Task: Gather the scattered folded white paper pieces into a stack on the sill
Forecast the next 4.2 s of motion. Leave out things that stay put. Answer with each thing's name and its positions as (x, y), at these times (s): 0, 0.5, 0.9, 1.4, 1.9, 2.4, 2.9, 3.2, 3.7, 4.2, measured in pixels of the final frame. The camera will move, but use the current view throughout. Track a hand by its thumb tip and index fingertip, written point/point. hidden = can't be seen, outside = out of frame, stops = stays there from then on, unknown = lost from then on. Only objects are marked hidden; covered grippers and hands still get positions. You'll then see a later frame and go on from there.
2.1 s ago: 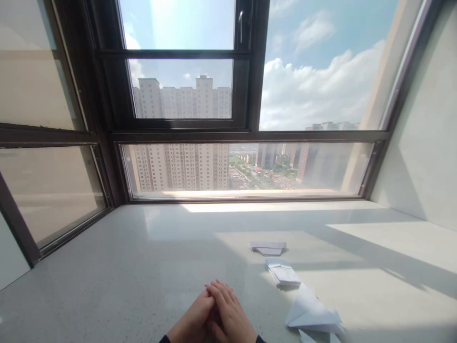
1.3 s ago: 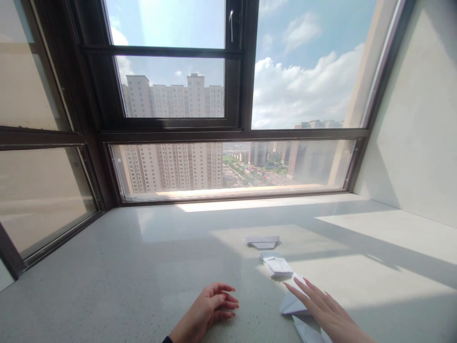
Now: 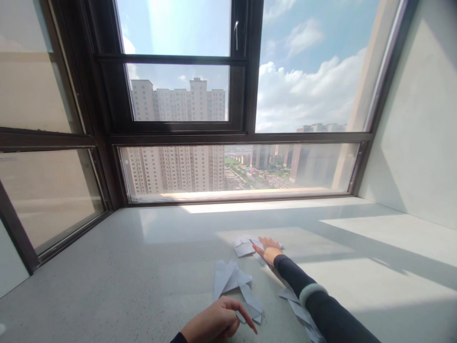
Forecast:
bunch of folded white paper pieces: (237, 281) (237, 281) (237, 281) (218, 280) (219, 275) (225, 276) (221, 280) (226, 278) (227, 276) (222, 274)
folded white paper boat: (266, 245) (247, 251) (247, 251) (247, 251) (247, 251) (247, 251) (247, 251) (247, 251) (242, 264) hidden
small bunch of folded white papers: (301, 311) (301, 311) (293, 305) (245, 295) hidden hidden hidden hidden hidden hidden
left hand: (238, 330)/(254, 331) (239, 327)/(244, 335) (241, 326)/(243, 333) (238, 327)/(243, 332) (236, 325)/(242, 329) (209, 274)/(214, 266) (213, 284)/(213, 265) (216, 279)/(217, 269) (211, 281)/(208, 262) (204, 277)/(199, 261)
right hand: (253, 247)/(255, 239) (262, 284)/(257, 256) (285, 313)/(281, 276) (229, 280)/(228, 258) (244, 306)/(240, 265) (234, 274)/(233, 255) (231, 313)/(224, 279) (239, 274)/(239, 259) (240, 273)/(236, 260) (240, 276)/(241, 262)

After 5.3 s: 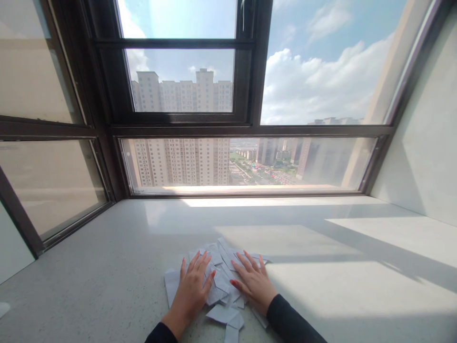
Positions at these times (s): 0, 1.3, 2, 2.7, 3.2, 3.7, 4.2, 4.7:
left hand: (210, 274)/(212, 258) (212, 276)/(216, 260) (206, 277)/(201, 262) (232, 304)/(231, 267) (204, 273)/(211, 257) (216, 288)/(219, 264) (211, 273)/(216, 258) (216, 288)/(223, 283)
right hand: (233, 279)/(230, 265) (230, 293)/(227, 267) (240, 267)/(244, 252) (235, 272)/(232, 255) (237, 277)/(237, 257) (263, 312)/(253, 259) (239, 295)/(237, 257) (244, 294)/(236, 259)

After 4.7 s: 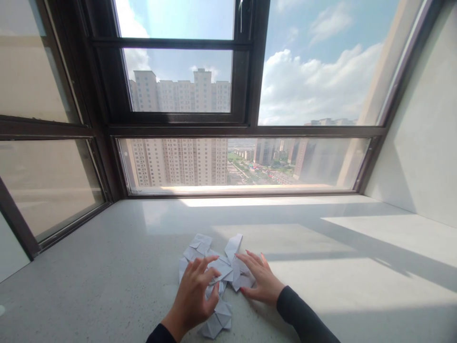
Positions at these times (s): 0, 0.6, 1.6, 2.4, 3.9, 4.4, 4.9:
bunch of folded white paper pieces: (216, 279) (212, 278) (214, 280) (211, 281) (214, 280) (206, 282) (189, 272)
left hand: (216, 286)/(222, 281) (218, 303)/(231, 292) (214, 279)/(210, 258) (201, 265)/(201, 252) (204, 270)/(202, 252) (245, 322)/(242, 274) (218, 279)/(217, 257)
right hand: (243, 292)/(235, 258) (233, 286)/(226, 271) (240, 265)/(237, 254) (225, 292)/(223, 266) (235, 265)/(228, 251) (241, 257)/(233, 249) (242, 257)/(235, 251)

